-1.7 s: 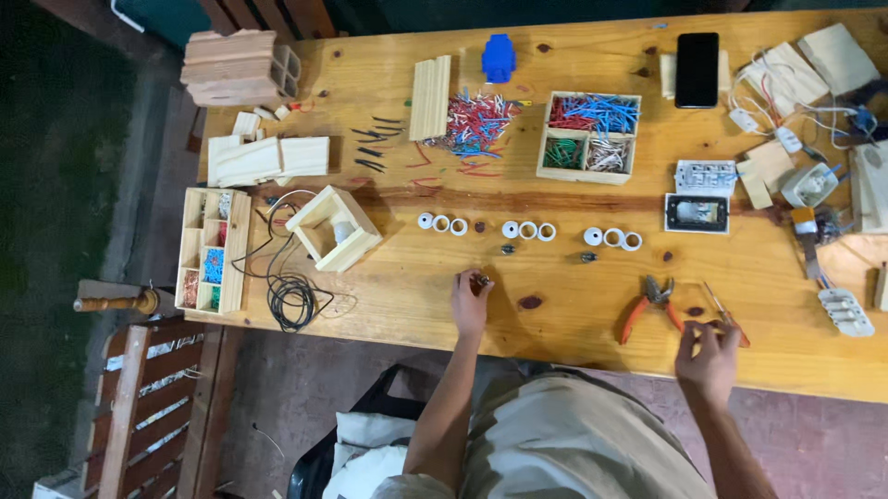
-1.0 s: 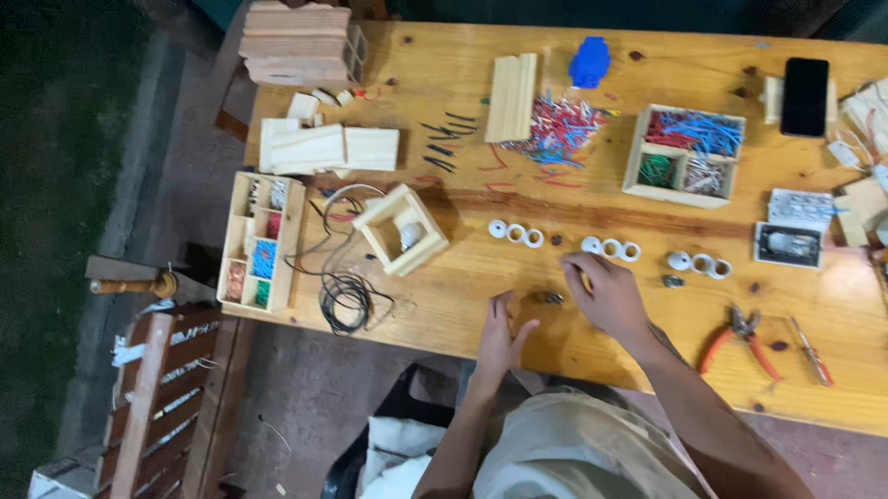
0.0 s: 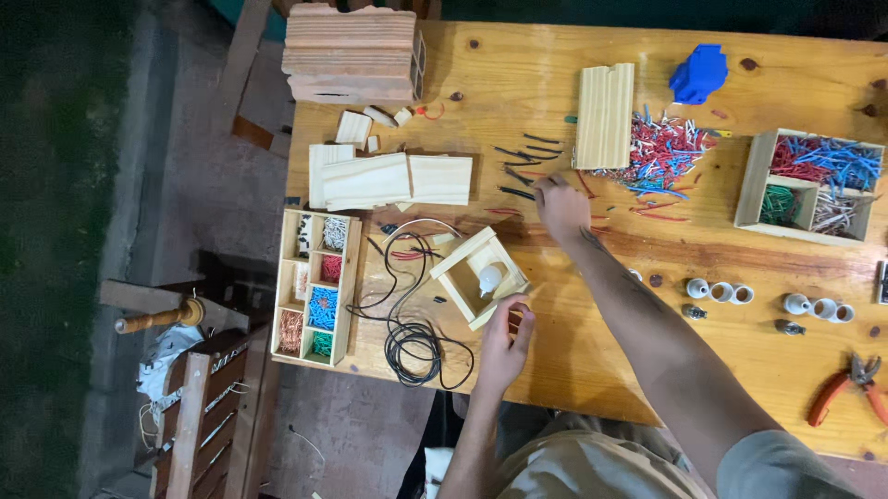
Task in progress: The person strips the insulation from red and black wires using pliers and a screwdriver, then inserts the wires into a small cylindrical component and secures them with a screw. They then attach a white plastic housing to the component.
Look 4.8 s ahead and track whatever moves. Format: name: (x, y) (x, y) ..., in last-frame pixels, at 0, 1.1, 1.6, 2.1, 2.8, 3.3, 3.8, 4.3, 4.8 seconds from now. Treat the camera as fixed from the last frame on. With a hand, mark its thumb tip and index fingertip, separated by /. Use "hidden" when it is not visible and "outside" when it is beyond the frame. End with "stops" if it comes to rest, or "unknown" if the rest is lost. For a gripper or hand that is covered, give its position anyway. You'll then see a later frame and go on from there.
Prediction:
short black wire: (518, 193) hidden (658, 421) (784, 492) (826, 474) outside outside outside outside
left hand: (531, 315)/(528, 299) (549, 309)/(543, 280) (682, 432)/(671, 425) outside outside/(860, 488) outside outside outside outside
right hand: (538, 195)/(536, 195) (566, 261)/(563, 256) (769, 488)/(777, 468) outside outside outside outside outside outside

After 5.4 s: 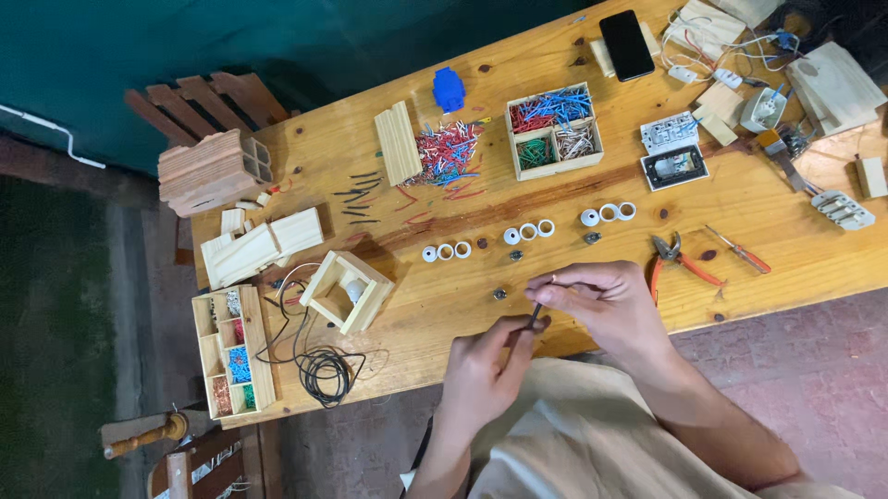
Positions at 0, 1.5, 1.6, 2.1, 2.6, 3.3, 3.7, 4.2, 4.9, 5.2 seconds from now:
small black cylindrical socket component with red wire: (499, 294) (499, 294) (499, 294) (499, 294) (499, 294) (499, 294) (499, 293) (520, 320) (505, 346) (502, 346)
short black wire: (537, 310) (530, 340) (529, 340) (525, 318) (531, 308) (603, 278) (599, 275) (578, 297) (560, 331) (558, 338)
left hand: (531, 335)/(537, 326) (536, 362)/(539, 349) (528, 360)/(537, 354) (515, 341)/(542, 331) (528, 340)/(547, 329) (491, 324)/(484, 307) (510, 299)/(504, 285) (541, 334)/(526, 301) (524, 363)/(514, 323) (530, 370)/(514, 325)
right hand: (544, 294)/(546, 288) (535, 324)/(536, 319) (536, 328)/(535, 325) (523, 326)/(518, 322) (532, 304)/(522, 302) (606, 273)/(604, 243) (604, 285)/(598, 269) (559, 311)/(553, 304) (537, 348)/(534, 333) (534, 350)/(534, 338)

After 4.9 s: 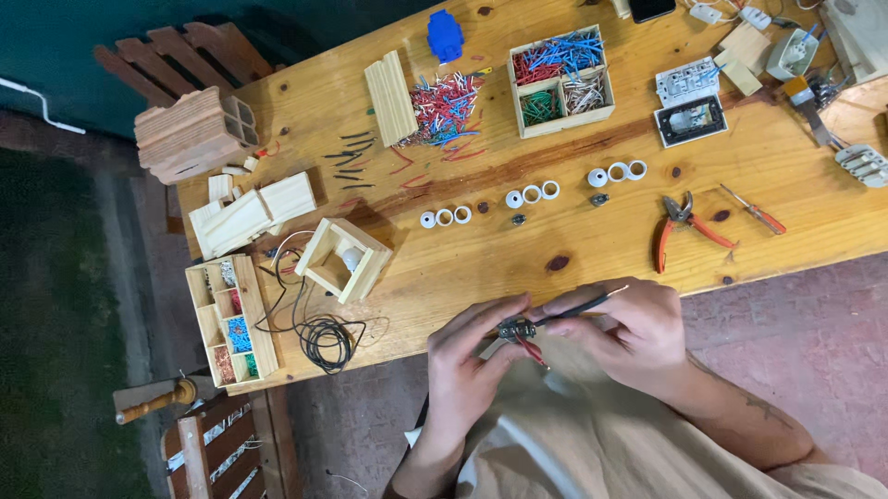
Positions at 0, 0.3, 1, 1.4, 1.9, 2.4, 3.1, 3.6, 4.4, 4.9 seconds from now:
small black cylindrical socket component with red wire: (516, 330) (512, 328) (519, 344) (521, 365) (478, 359) (477, 362) (501, 362) (501, 366) (512, 350) (516, 349)
short black wire: (574, 309) (572, 318) (561, 297) (567, 307) (572, 296) (557, 300) (566, 325) (563, 334) (568, 319) (566, 309)
left hand: (535, 343)/(524, 300) (541, 349)/(524, 303) (505, 334)/(535, 338) (501, 342)/(536, 344) (531, 346)/(500, 332) (534, 338)/(499, 343) (532, 333)/(513, 321) (537, 343)/(516, 327) (542, 347)/(522, 319) (544, 348)/(523, 316)
right hand: (549, 328)/(545, 312) (546, 330)/(546, 317) (535, 324)/(547, 316) (543, 329)/(541, 323) (554, 312)/(555, 310) (541, 311)/(536, 320) (545, 333)/(545, 334) (541, 335)/(541, 338) (554, 332)/(541, 323) (546, 320)/(545, 318)

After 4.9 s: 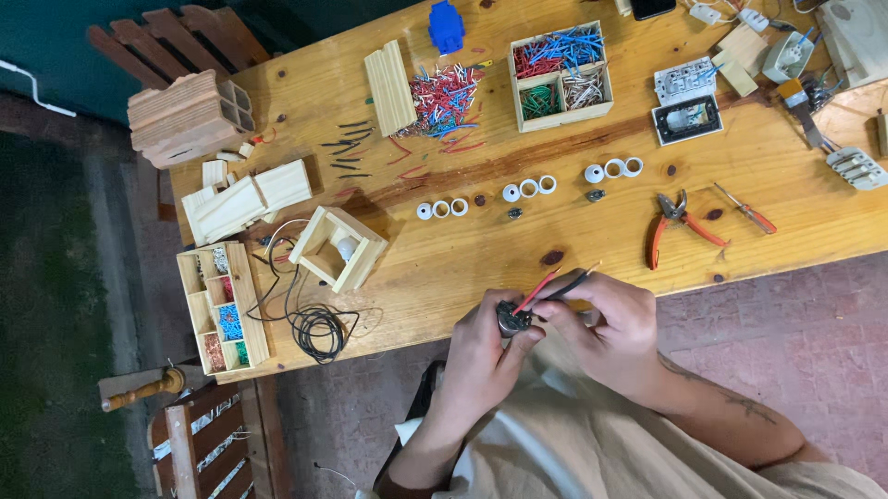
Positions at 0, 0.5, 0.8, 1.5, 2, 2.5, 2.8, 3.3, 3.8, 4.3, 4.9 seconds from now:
short black wire: (562, 291) (568, 300) (562, 292) (557, 279) (568, 289) (555, 289) (577, 299) (590, 318) (589, 331) (583, 337) (580, 317)
right hand: (542, 302)/(541, 300) (547, 314)/(540, 305) (543, 307)/(542, 302) (545, 294)/(531, 290) (544, 303)/(539, 302) (534, 297)/(532, 306) (538, 310)/(545, 312) (544, 321)/(548, 319) (547, 334)/(552, 333) (539, 335)/(547, 335) (541, 320)/(547, 323)

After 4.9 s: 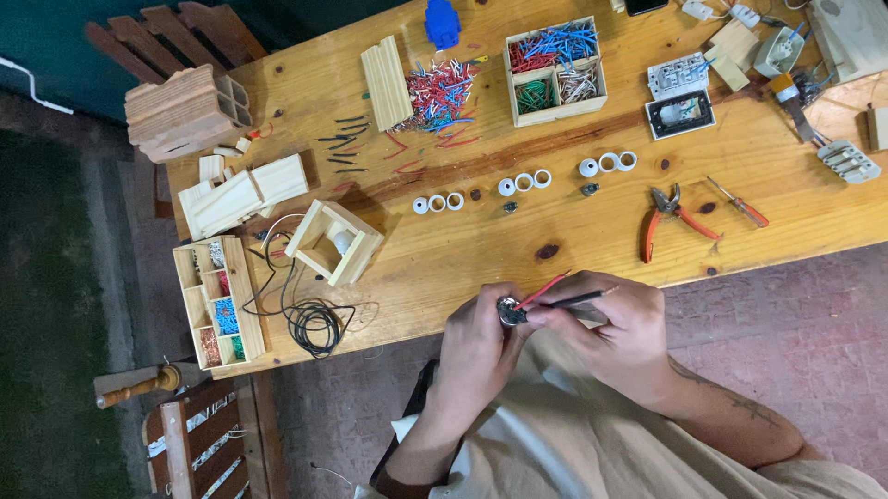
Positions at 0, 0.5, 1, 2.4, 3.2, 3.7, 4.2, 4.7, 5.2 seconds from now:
small black cylindrical socket component with red wire: (511, 312) (506, 310) (481, 325) (497, 327) (508, 322) (513, 320) (519, 321) (518, 316) (512, 310)
short black wire: (570, 301) (590, 294) (579, 280) (587, 316) (572, 306) (567, 312) (578, 317) (569, 301) (559, 294)
left hand: (541, 321)/(518, 301) (533, 312)/(513, 295) (536, 316)/(500, 320) (541, 331)/(514, 316) (541, 328)/(522, 303) (548, 333)/(522, 305) (546, 331)/(527, 310) (550, 328)/(528, 302) (542, 319)/(517, 298)
right hand: (532, 305)/(537, 307) (550, 305)/(553, 306) (545, 294)/(549, 295) (575, 310)/(566, 317) (550, 310)/(539, 315) (546, 319)/(534, 310) (547, 332)/(540, 316) (544, 307)/(538, 303) (539, 298)/(536, 296)

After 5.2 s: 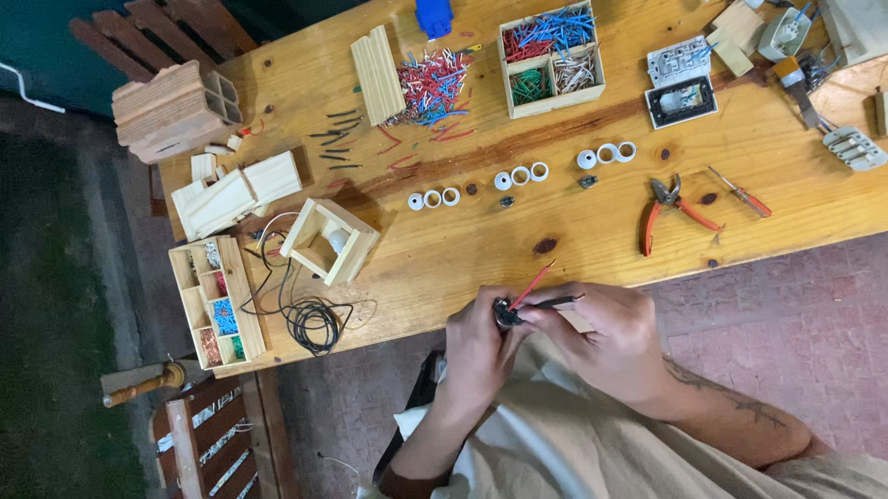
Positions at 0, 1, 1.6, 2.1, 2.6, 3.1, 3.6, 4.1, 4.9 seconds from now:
small black cylindrical socket component with red wire: (506, 313) (519, 286) (509, 283) (516, 296) (525, 308) (528, 298) (551, 295) (520, 272) (466, 275)
short black wire: (551, 302) (557, 255) (547, 258) (548, 256) (539, 271) (542, 260) (541, 245) (510, 230) (462, 236)
orange-handled screwdriver: (741, 191) (741, 191) (741, 191) (741, 191) (741, 191) (741, 191) (740, 192) (676, 254) (598, 286)
left hand: (536, 322)/(511, 301) (554, 294)/(520, 275) (535, 295)/(515, 270) (527, 294)/(524, 291) (521, 300)/(528, 296) (531, 289)/(538, 279) (557, 283)/(551, 288) (530, 267)/(529, 266) (479, 268)/(485, 270)
right hand: (530, 306)/(527, 304) (544, 271)/(530, 272) (533, 271)/(523, 265) (536, 281)/(535, 274) (532, 281)/(539, 305) (547, 274)/(543, 269) (736, 197)/(764, 190) (702, 251)/(690, 241) (652, 313)/(645, 276)

